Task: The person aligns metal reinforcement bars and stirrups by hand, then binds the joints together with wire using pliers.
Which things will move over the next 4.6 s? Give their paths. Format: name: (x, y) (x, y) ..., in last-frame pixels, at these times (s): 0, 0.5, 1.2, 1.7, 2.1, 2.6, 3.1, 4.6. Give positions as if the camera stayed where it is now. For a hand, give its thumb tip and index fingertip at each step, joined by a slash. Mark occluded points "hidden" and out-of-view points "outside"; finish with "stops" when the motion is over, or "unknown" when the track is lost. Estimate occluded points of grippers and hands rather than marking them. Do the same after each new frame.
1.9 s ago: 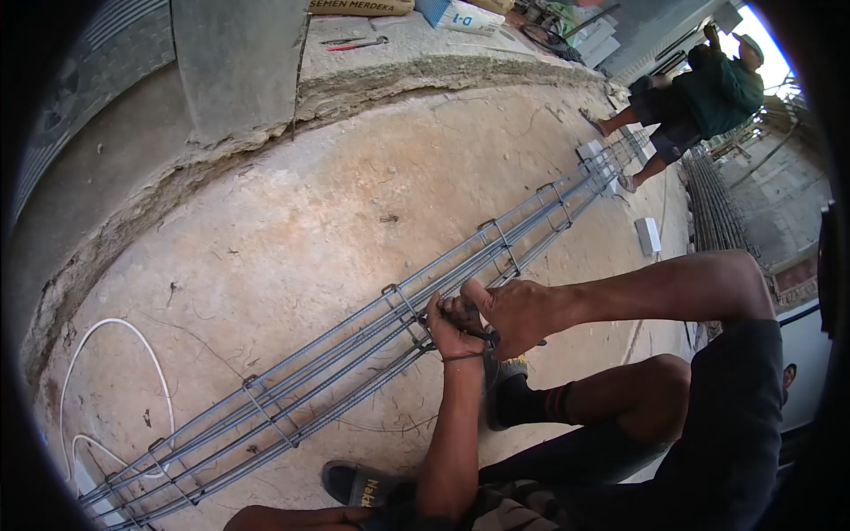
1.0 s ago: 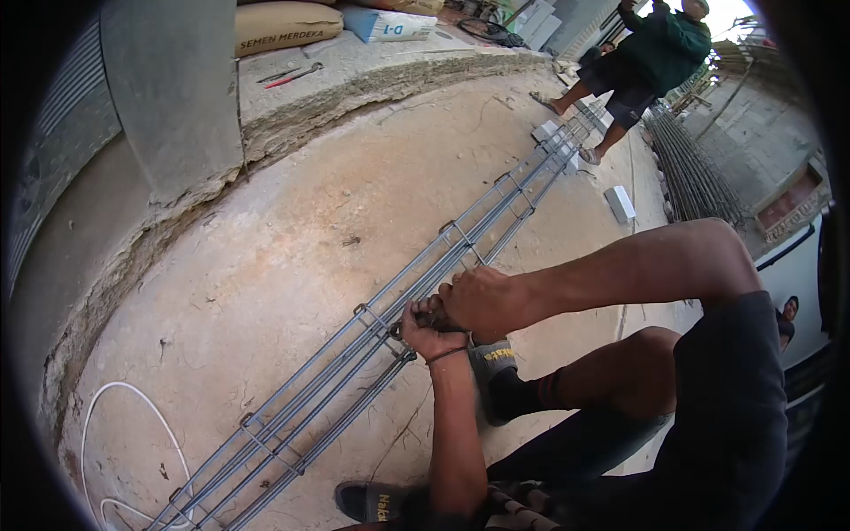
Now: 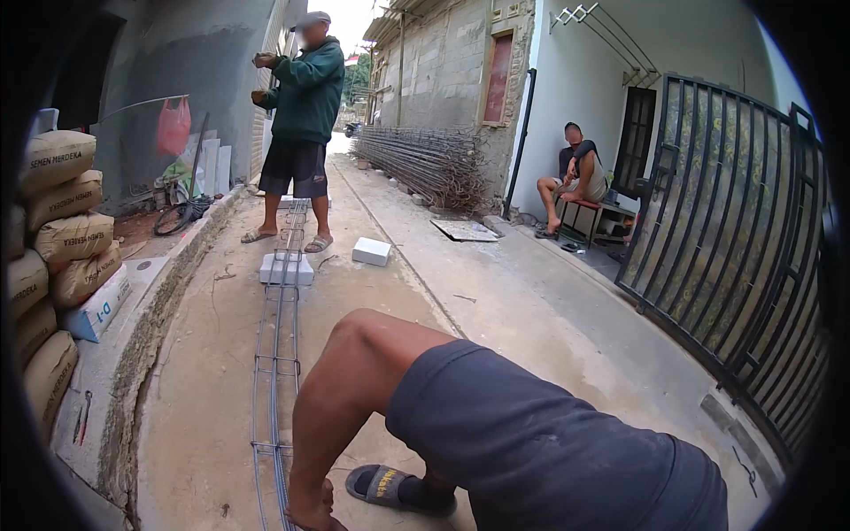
long steel rebar cage with stirrups: (274, 449) (274, 449) (274, 449) (274, 449) (274, 449) (281, 501) outside outside
dark blue-handled pliers: (346, 506) (355, 509) (341, 472) (357, 416) stops
thin binding wire: hidden hidden (270, 399) (318, 375) (399, 406) hidden hidden hidden
left hand: outside/(297, 524) outside outside/(293, 512) (301, 497)/(290, 492) (301, 523)/(254, 506) (300, 528)/(257, 497) unknown
right hand: (336, 518)/(323, 504) outside/(359, 526) (313, 473)/(313, 458) (339, 358)/(342, 360) (415, 414)/(410, 400) (299, 431)/(272, 427) (299, 431)/(271, 436) (296, 424)/(270, 416)

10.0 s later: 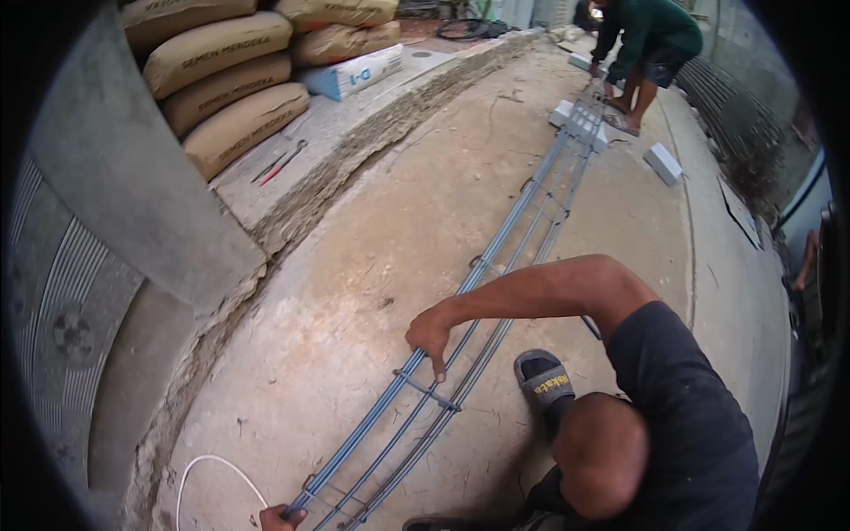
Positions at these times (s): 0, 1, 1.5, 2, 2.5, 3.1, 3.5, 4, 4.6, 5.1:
long steel rebar cage with stirrups: (425, 389) (415, 401) (412, 415) (428, 399) (410, 403) (420, 396) stops
left hand: (303, 511)/(294, 513) outside outside outside outside (417, 460)/(407, 449) (411, 447)/(404, 448) (364, 422)/(357, 426) (364, 423)/(357, 424) (386, 434)/(376, 433)
right hand: (444, 378)/(432, 351) (464, 384)/(464, 380) (439, 386)/(413, 359) (439, 357)/(442, 334) (430, 343)/(416, 321) (544, 490)/(535, 486) (488, 387)/(477, 376) (468, 366)/(463, 363) (480, 384)/(481, 375) (487, 385)/(478, 376)

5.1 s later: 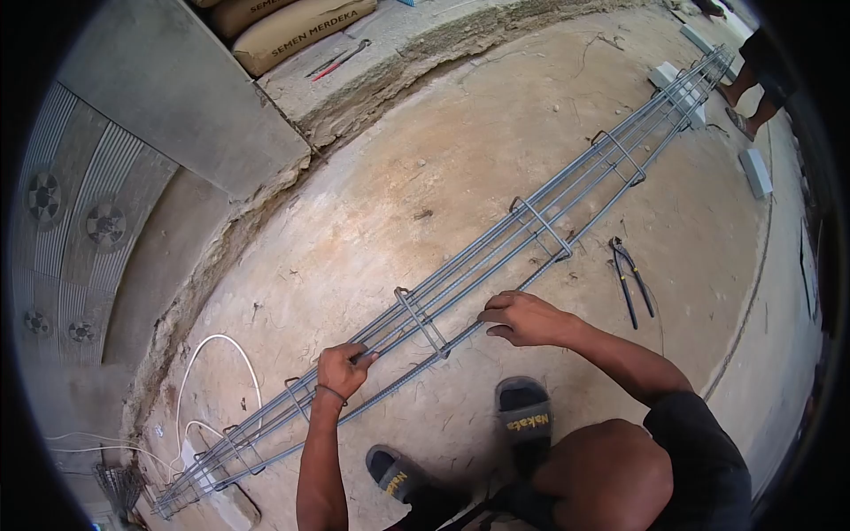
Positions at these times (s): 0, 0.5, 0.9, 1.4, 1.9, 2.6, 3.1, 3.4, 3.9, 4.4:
long steel rebar cage with stirrups: (421, 321) (433, 312) (433, 313) (429, 316) (438, 321) (436, 319) (437, 322) (430, 330) (412, 333) (432, 329)
thin binding wire: (661, 332) (661, 332) (661, 332) (661, 332) (661, 332) (661, 332) (661, 332) (661, 332) (661, 332) (675, 408)
left hand: (375, 351)/(367, 347) (364, 346)/(357, 347) (363, 345)/(357, 348) (346, 400)/(337, 400) (350, 414)/(341, 416) (350, 417)/(346, 416) (349, 411)/(342, 413) (372, 419)/(359, 422) (370, 424)/(359, 426) (455, 383)/(453, 375)
right hand: (493, 333)/(487, 320) (488, 330)/(479, 321) (487, 326)/(479, 320) (460, 317)/(464, 307) (466, 327)/(464, 314) (469, 325)/(464, 316) (469, 318)/(465, 310) (493, 335)/(490, 322) (649, 283)/(656, 275) (652, 261)/(650, 257)

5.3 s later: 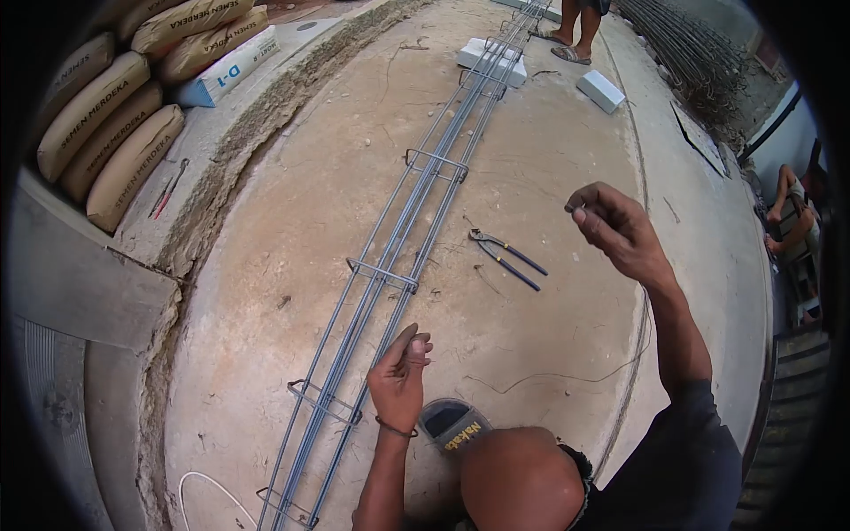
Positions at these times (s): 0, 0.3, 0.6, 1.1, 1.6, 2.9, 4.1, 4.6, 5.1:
thin binding wire: (624, 361) (556, 371) (538, 374) (533, 379) (520, 379) (543, 378) (402, 434) stops
left hand: (416, 342)/(413, 328) (383, 368)/(389, 356) (380, 384)/(391, 369) (349, 430)/(339, 425) (350, 433)/(347, 430) (369, 453)/(364, 441) (354, 435)/(334, 411) (349, 433)/(344, 427) (353, 433)/(336, 419)
right hand: (579, 213)/(573, 212) (465, 405)/(455, 397) (444, 408)/(434, 402) (426, 401)/(416, 395) (406, 413)/(391, 403) (357, 432)/(359, 431) (348, 427)/(342, 405) (350, 428)/(340, 404) (364, 425)/(353, 419)

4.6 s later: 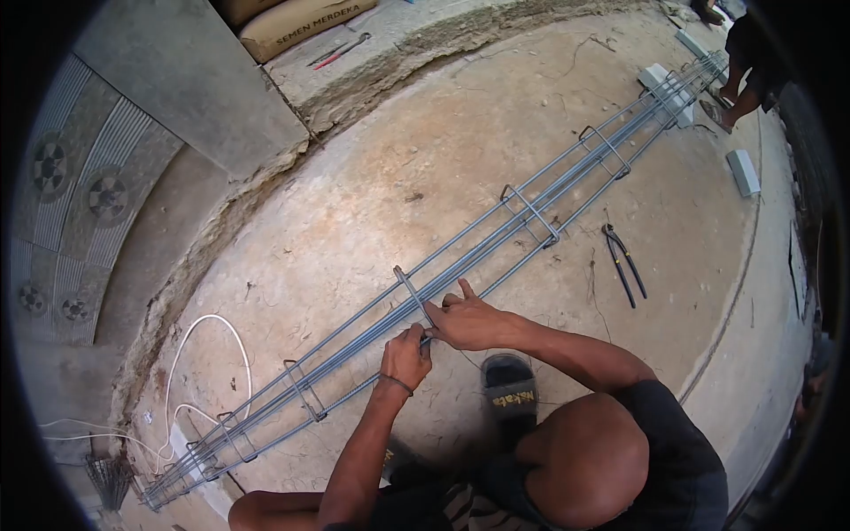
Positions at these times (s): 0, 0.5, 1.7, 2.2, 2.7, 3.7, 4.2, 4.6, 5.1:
thin binding wire: (475, 366) (478, 364) (623, 278) (603, 320) (634, 364) (602, 359) (618, 368) (609, 377) (607, 378)
left hand: (426, 343)/(425, 335) (431, 344)/(422, 323) (537, 352)/(540, 340) (484, 356)/(488, 362) (405, 325)/(408, 310) (434, 317)/(425, 309) (448, 303)/(436, 313) (431, 310)/(431, 319) (443, 351)/(447, 351)
right hand: (437, 337)/(438, 311) (448, 341)/(440, 331) (604, 320)/(595, 318) (533, 357)/(525, 348) (542, 329)/(532, 331) (455, 304)/(452, 304) (451, 315)/(442, 306) (450, 333)/(442, 330) (438, 343)/(435, 336)

